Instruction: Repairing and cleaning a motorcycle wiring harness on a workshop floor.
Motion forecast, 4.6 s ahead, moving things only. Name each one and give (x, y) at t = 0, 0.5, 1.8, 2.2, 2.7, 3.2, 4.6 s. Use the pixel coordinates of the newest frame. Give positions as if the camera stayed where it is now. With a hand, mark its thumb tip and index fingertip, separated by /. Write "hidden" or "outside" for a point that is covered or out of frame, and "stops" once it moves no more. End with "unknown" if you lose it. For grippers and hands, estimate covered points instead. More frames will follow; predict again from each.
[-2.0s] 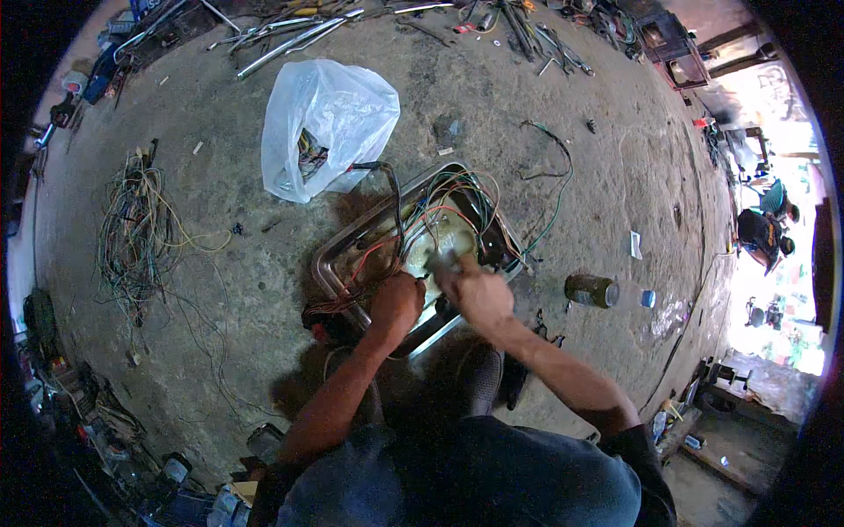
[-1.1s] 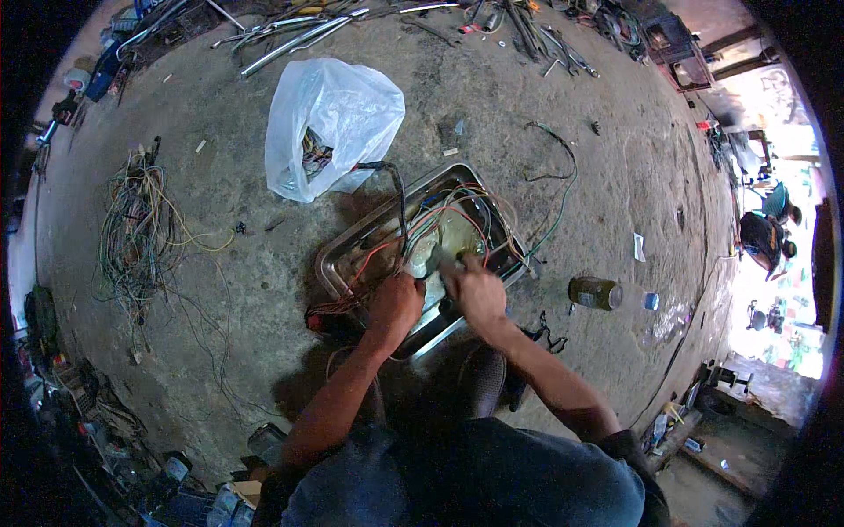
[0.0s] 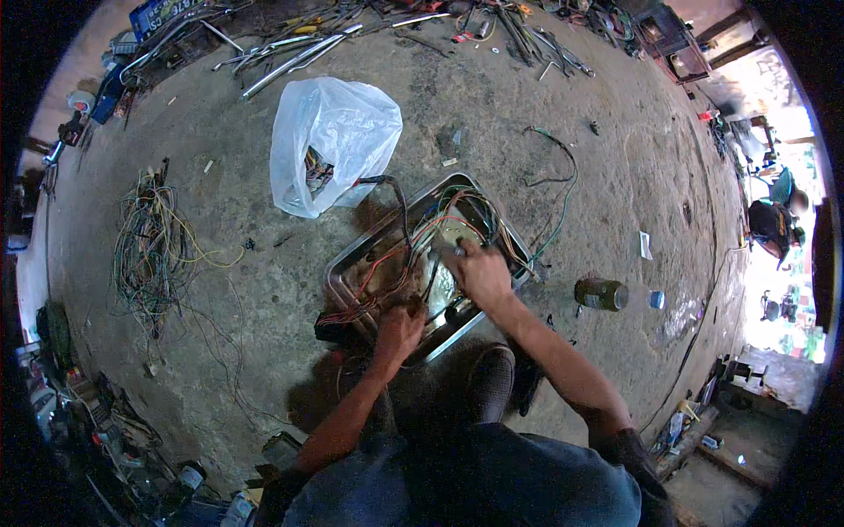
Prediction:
blue-handled paintbrush: (451, 256) (442, 275) (441, 268) (450, 237) (484, 263) (468, 272) (423, 297)
left hand: (424, 311)/(418, 313) (415, 316)/(410, 315) (409, 316)/(400, 322) (401, 324)/(393, 335) (401, 297)/(409, 298) (410, 303)/(411, 321) (410, 299)/(404, 307)
right hand: (456, 267)/(451, 259) (444, 282)/(438, 274) (441, 278)/(437, 266) (443, 248)/(443, 237) (486, 273)/(492, 242) (468, 277)/(473, 268) (427, 317)/(427, 285)

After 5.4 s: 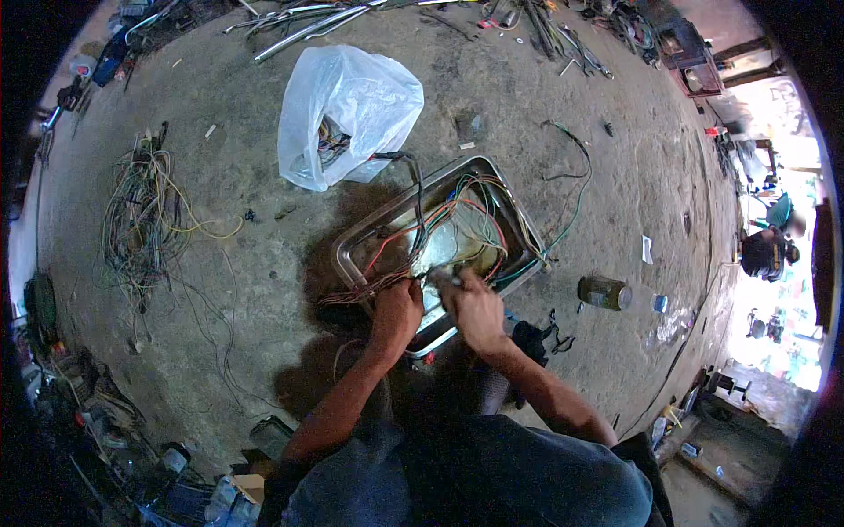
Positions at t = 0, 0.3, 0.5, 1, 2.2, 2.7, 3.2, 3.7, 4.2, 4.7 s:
blue-handled paintbrush: (447, 281) (447, 278) (440, 284) (455, 272) (445, 284) (461, 273) (454, 261) (455, 265) (441, 279) (438, 284)
left hand: (419, 284)/(411, 289) (418, 289)/(411, 288) (416, 294)/(410, 293) (415, 302)/(412, 299) (428, 302)/(423, 310) (419, 303)/(415, 311) (419, 305)/(418, 310) (422, 304)/(419, 310) (419, 311)/(414, 318) (421, 306)/(418, 311)
right hand: (449, 293)/(445, 285) (445, 291)/(447, 288) (438, 296)/(439, 289) (457, 284)/(454, 272) (447, 301)/(438, 286) (464, 289)/(458, 269) (455, 280)/(450, 266) (452, 291)/(443, 276) (451, 293)/(444, 275) (447, 304)/(441, 292)

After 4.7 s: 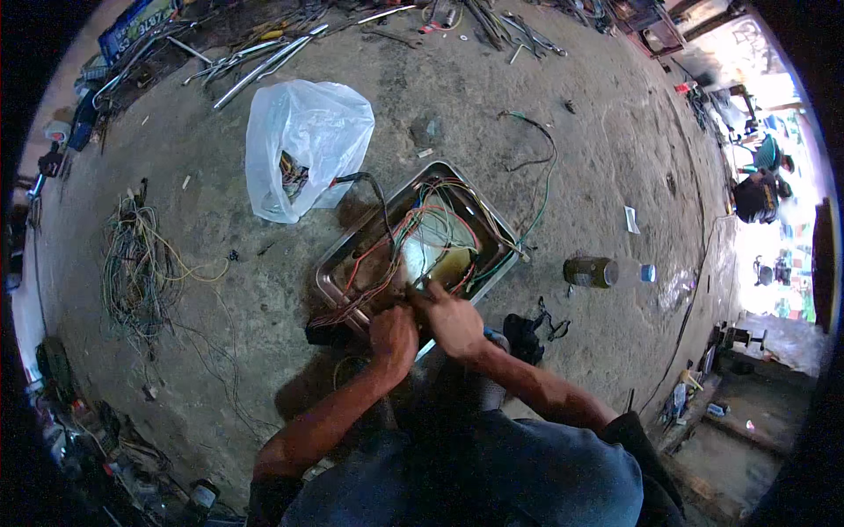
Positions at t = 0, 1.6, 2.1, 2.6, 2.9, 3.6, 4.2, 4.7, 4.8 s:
blue-handled paintbrush: (421, 292) (487, 267) (459, 291) (464, 277) (459, 284) (466, 280) (477, 275) (491, 278) (511, 275)
left hand: (408, 316)/(407, 322) (422, 305)/(418, 318) (429, 299)/(417, 309) (425, 299)/(414, 308) (428, 297)/(416, 309) (426, 297)/(414, 308) (423, 299)/(413, 312) (420, 301)/(408, 309) (432, 299)/(424, 310)
right hand: (432, 311)/(425, 300) (478, 265)/(485, 257) (453, 290)/(455, 281) (462, 276)/(463, 266) (454, 280)/(454, 270) (460, 279)/(458, 270) (467, 274)/(466, 266) (481, 266)/(481, 257) (497, 270)/(502, 259)

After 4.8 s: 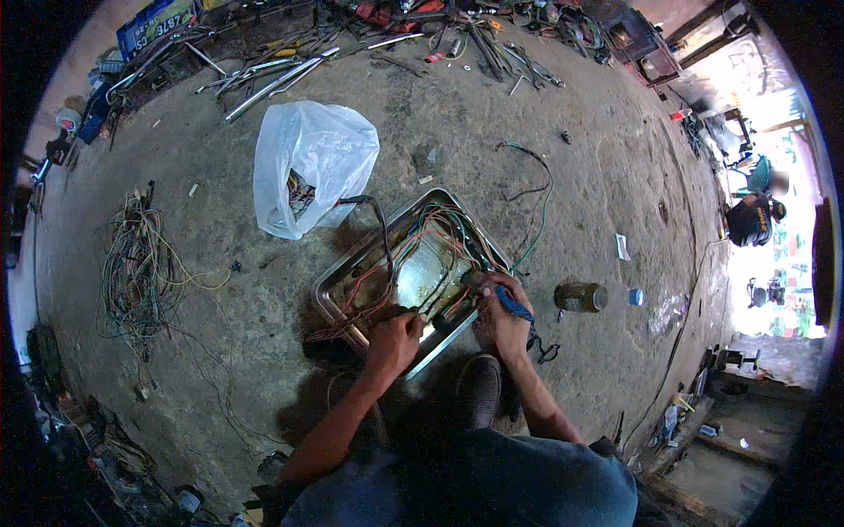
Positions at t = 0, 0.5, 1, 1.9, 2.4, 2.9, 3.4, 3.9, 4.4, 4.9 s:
multicolored wiring harness: (392, 271) (393, 266) (395, 264) (399, 266) (400, 265) (416, 266) (406, 267) (404, 270) (407, 276) (395, 277)
blue-handled paintbrush: (500, 295) (492, 308) (495, 270) stops
dark cloth rag: (510, 399) (510, 399) (511, 360) (462, 298) (453, 301) (467, 292) (450, 287) (441, 277) (444, 270) (425, 279)
left hand: (424, 318)/(416, 329) (425, 320)/(430, 339) (408, 322)/(424, 341) (460, 365)/(458, 336) (457, 363)/(447, 375) (474, 367)/(477, 380) (451, 357)/(449, 383) (430, 379)/(420, 403) (421, 383)/(414, 403) (421, 388)/(412, 398)
right hand: (488, 292)/(493, 281) (492, 317)/(491, 303) (511, 386)/(522, 366) (468, 256)/(451, 259) (460, 272)/(453, 265) (483, 248)/(463, 245) (459, 247)/(441, 247) (451, 250)/(431, 257) (457, 249)/(440, 248) (430, 260)/(417, 263)

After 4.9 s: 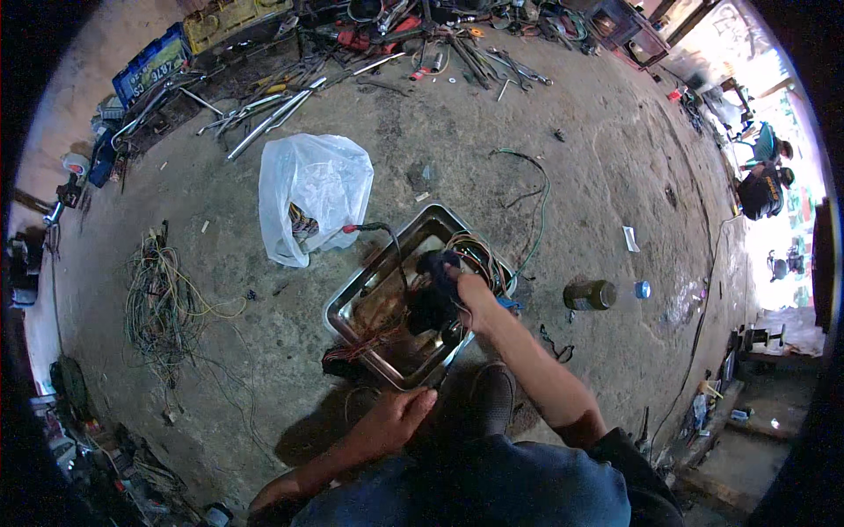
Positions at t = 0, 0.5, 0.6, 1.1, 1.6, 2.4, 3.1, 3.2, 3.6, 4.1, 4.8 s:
multicolored wiring harness: (407, 292) (415, 288) (414, 286) (413, 287) (412, 274) (425, 138) outside outside (471, 2) (466, 122) (455, 231)
dark cloth rag: (434, 292) (487, 303) (529, 332) (533, 313) (529, 265) (538, 257) (491, 325) (488, 340) (535, 87) (521, 137) (474, 200)
left hand: (434, 398)/(427, 408) (409, 377)/(399, 383) (392, 371)/(382, 366) (357, 370)/(348, 340) (337, 344)/(331, 325) (306, 132)/(295, 116) outside outside outside (475, 38)/(466, 82) (303, 135)/(298, 133)
right hand: (442, 273)/(429, 277) (509, 303)/(508, 308) (537, 329)/(534, 326) (527, 318)/(541, 301) (515, 266)/(522, 256) (530, 242)/(532, 239) (516, 283)/(498, 287) (502, 290)/(475, 300) (576, 15)/(531, 13) (595, 79)/(498, 67) (510, 191)/(479, 203)

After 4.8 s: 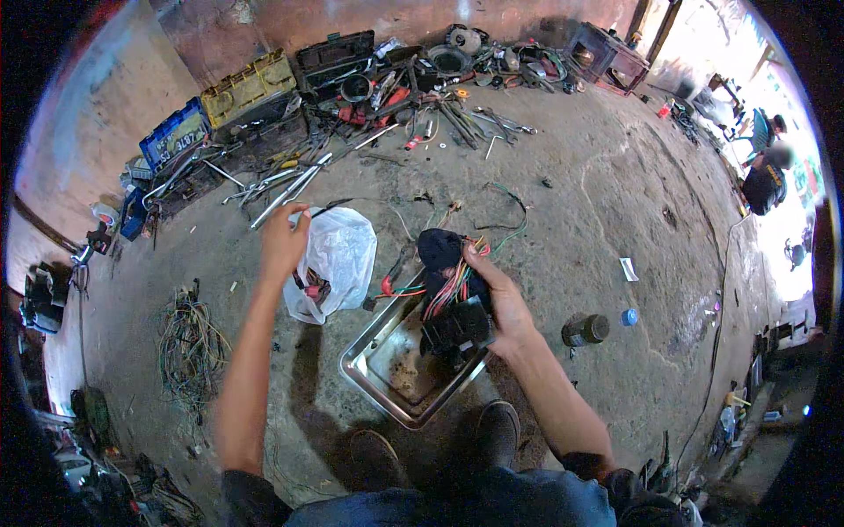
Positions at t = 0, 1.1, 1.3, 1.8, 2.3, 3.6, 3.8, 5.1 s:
multicolored wiring harness: (446, 287) (458, 302) (465, 300) (455, 299) (456, 300) (433, 304) (421, 313) (382, 325)
dark cloth rag: (444, 261) (441, 355) (449, 352) (477, 319) (469, 315) (433, 311) (433, 302) (411, 336)
left hand: (312, 214)/(309, 212) (422, 347)/(426, 341) (436, 354)/(433, 340) (452, 372)/(438, 359) (455, 392)/(445, 388) (432, 371)/(427, 364) (434, 366)/(432, 358) (328, 322)/(333, 306)
right hand: (473, 249)/(450, 262) (444, 325)/(433, 321) (459, 311)/(442, 325) (488, 267)/(465, 289) (485, 276)/(470, 294) (448, 275)/(429, 300) (443, 266)/(429, 290) (424, 307)/(415, 303)

